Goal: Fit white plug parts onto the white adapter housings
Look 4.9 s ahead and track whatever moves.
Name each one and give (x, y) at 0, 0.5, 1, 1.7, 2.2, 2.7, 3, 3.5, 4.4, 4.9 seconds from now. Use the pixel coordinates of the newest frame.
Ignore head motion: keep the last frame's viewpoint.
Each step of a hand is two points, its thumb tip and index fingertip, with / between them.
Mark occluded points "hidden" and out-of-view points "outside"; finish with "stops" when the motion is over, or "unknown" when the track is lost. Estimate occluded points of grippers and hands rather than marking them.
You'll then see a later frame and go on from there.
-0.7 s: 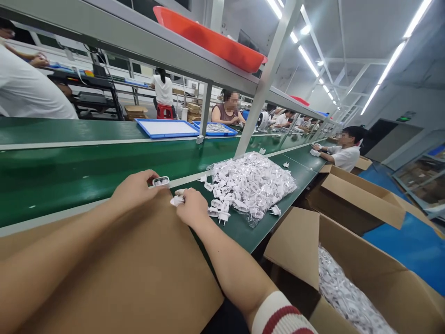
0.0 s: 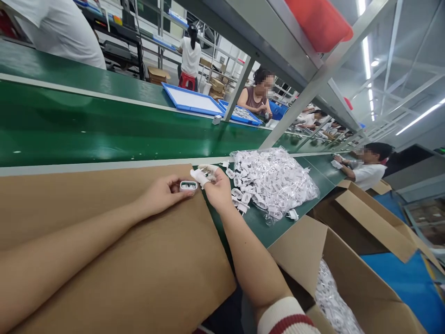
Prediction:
white adapter housing: (188, 186) (186, 188) (188, 188) (193, 178) (167, 161) (131, 138) (131, 138) (131, 138) hidden hidden
white two-pin plug part: (199, 175) (193, 183) (189, 185) (196, 174) (166, 154) (126, 128) (126, 128) (126, 128) hidden hidden
white two-pin plug part: hidden hidden hidden hidden (210, 169) (196, 175) stops
left hand: (195, 191)/(192, 183) (194, 193)/(191, 184) (193, 192)/(191, 186) (193, 178)/(185, 176) unknown
right hand: (194, 174)/(198, 167) (196, 183)/(191, 174) (199, 189)/(185, 181) (199, 176)/(201, 162) (213, 178)/(211, 166) (195, 182)/(196, 170) (191, 185)/(197, 163) (191, 185)/(194, 164) stops

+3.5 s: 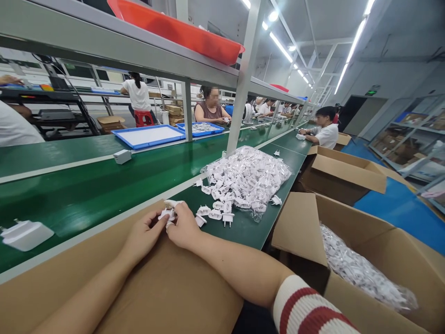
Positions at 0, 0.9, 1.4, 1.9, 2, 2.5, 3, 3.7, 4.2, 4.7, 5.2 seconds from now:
white adapter housing: hidden hidden hidden (211, 163) (211, 163) (211, 163) (197, 170) (153, 205) (157, 231) stops
white two-pin plug part: (167, 214) (167, 215) (168, 215) (172, 217) (169, 221) (168, 219) (166, 225) (174, 207) (170, 212) (168, 216) (162, 223)
right hand: (168, 225)/(165, 203) (168, 225)/(164, 204) (168, 225)/(164, 205) (172, 222)/(165, 214) (170, 227)/(163, 219) (168, 226)/(165, 216) (169, 231)/(162, 224) (173, 209)/(173, 200) (163, 214)/(167, 204) (168, 216)/(165, 208) (171, 220)/(152, 215)

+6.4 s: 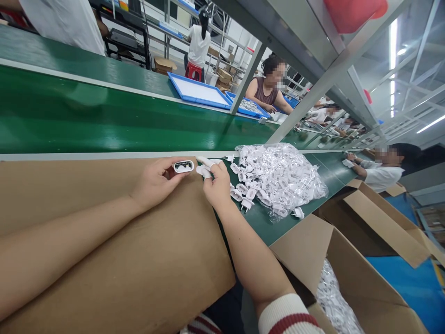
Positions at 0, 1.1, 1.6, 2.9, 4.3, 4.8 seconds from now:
white adapter housing: (184, 167) (199, 176) (201, 179) (198, 169) (196, 182) (194, 182)
white two-pin plug part: (204, 171) (202, 169) (204, 171) (208, 180) (212, 170) (198, 177)
left hand: (188, 171)/(188, 162) (205, 181)/(196, 162) (209, 183)/(196, 165) (195, 176)/(200, 157) (200, 189)/(195, 176) (200, 186)/(196, 178)
right hand: (208, 173)/(198, 161) (202, 183)/(192, 176) (202, 183)/(193, 180) (204, 165)/(202, 167) (208, 165)/(210, 160) (205, 178)/(192, 168)

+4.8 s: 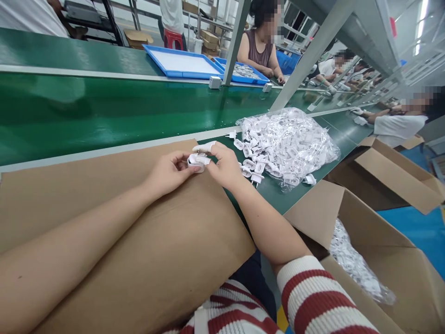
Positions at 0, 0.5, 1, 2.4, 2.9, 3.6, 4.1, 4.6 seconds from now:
white adapter housing: (195, 163) (195, 164) (196, 164) (146, 112) hidden hidden hidden hidden
white two-pin plug part: (200, 159) (197, 160) (198, 160) (145, 104) hidden hidden hidden hidden
white two-pin plug part: hidden hidden hidden (212, 137) (195, 144) (199, 148) (198, 148) (196, 150)
left hand: (203, 167)/(197, 161) (202, 168)/(198, 163) (202, 168)/(200, 160) (185, 116)/(176, 112) unknown
right hand: (206, 159)/(191, 150) (206, 161)/(192, 154) (207, 161)/(192, 155) (218, 144)/(211, 133) (195, 155)/(197, 152) (196, 150)/(195, 141) (196, 151)/(195, 143) (194, 153)/(196, 149)

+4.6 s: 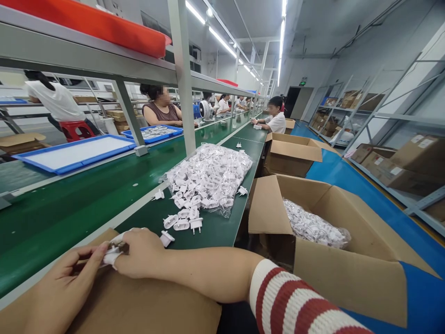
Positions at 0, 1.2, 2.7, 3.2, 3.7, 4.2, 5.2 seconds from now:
white two-pin plug part: (112, 254) (114, 255) (116, 255) (116, 255) (115, 255) (115, 256) (116, 275)
left hand: (104, 250)/(103, 250) (107, 250)/(106, 251) (109, 249)/(107, 251) (108, 249)/(108, 251) (108, 250)/(107, 253) (108, 249)/(107, 254) (99, 265)/(101, 277)
right hand: (109, 260)/(115, 251) (112, 261)/(114, 249) (114, 261)/(116, 254) (114, 261)/(116, 253) (115, 261)/(116, 253) (113, 261)/(115, 253) (111, 280)/(115, 268)

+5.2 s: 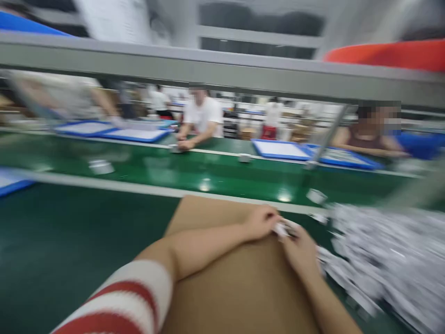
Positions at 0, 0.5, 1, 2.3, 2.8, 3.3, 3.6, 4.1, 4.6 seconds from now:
white adapter housing: (316, 196) (316, 196) (316, 196) (316, 196) (316, 196) (316, 196) (316, 196) (249, 199) (259, 215)
white two-pin plug part: (281, 228) (273, 236) (268, 226) (290, 208) (286, 208) (282, 217) (278, 221) (288, 212) (286, 214)
left hand: (282, 214)/(277, 220) (279, 231)/(271, 229) (271, 214)/(270, 223) (292, 218)/(288, 208) (285, 217)/(283, 206) (269, 194)/(263, 184) (242, 185)/(244, 170) (275, 211)/(266, 203) (281, 224)/(273, 214)

